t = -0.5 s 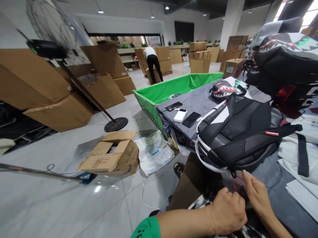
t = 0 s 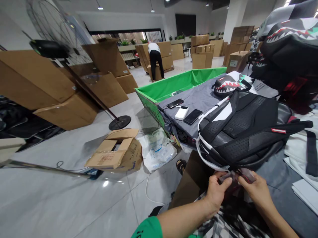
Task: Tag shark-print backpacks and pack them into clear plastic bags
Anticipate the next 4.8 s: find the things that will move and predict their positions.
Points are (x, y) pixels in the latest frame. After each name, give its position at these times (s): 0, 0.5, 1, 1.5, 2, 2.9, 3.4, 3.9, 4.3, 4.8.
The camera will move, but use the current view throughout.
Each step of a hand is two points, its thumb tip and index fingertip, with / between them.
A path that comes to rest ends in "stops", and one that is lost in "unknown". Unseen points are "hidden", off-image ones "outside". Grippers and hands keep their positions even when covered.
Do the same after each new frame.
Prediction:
small translucent plastic sleeve: (238, 181) (241, 186) (232, 187) (238, 185) (231, 189) (238, 188) (239, 186) (238, 187) (238, 187) (239, 184)
red hang tag: (236, 192) (235, 203) (233, 204) (236, 205) (232, 205) (239, 195) (240, 191) stops
piece of clear tape: hidden hidden hidden hidden hidden hidden hidden hidden outside (241, 177)
left hand: (232, 179)/(227, 174) (231, 171)/(227, 166) (230, 172)/(229, 171) (231, 173)/(225, 170) (234, 171)/(230, 173) (236, 174)/(234, 171) (239, 178)/(232, 173) (238, 177)/(230, 172) (239, 176)/(230, 171) (243, 177)/(239, 176)
right hand: (238, 175)/(238, 175) (247, 171)/(246, 171) (235, 180)/(230, 175) (236, 176)/(236, 174) (233, 178)/(231, 176) (236, 171)/(236, 176) outside unknown

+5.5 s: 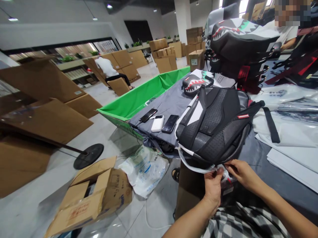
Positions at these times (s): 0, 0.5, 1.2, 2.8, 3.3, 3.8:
black shark-print backpack: (215, 127) (215, 127) hidden (220, 128) (229, 129) (226, 130)
left hand: (223, 167)/(222, 166) (222, 168)/(215, 164) (182, 171)/(181, 173) (189, 85)/(189, 97) (212, 85)/(205, 91) (222, 101)/(220, 97)
right hand: (227, 166)/(223, 167) (223, 167)/(225, 173) unknown

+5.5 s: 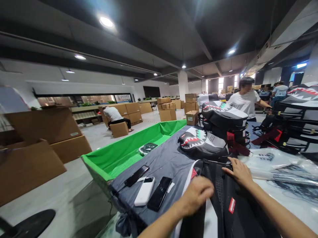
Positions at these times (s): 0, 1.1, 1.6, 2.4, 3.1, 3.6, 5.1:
black shark-print backpack: (221, 202) (222, 225) (222, 210) (222, 221) (222, 220) (218, 215) (224, 217)
right hand: (222, 166)/(226, 163) (220, 175)/(219, 172) (230, 169)/(225, 162) (213, 204)/(210, 191) outside outside unknown

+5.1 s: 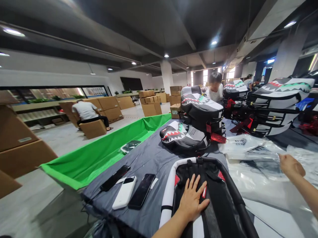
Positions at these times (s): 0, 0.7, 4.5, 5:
black shark-print backpack: (204, 202) (202, 223) hidden (213, 221)
large clear plastic bag: hidden (223, 195) hidden (213, 230)
left hand: (210, 202)/(207, 182) (182, 204)/(188, 207) unknown

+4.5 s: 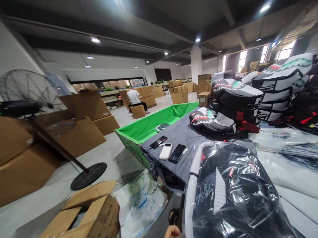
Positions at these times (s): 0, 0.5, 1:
black shark-print backpack: hidden (234, 184) (226, 166)
large clear plastic bag: hidden (234, 184) (222, 173)

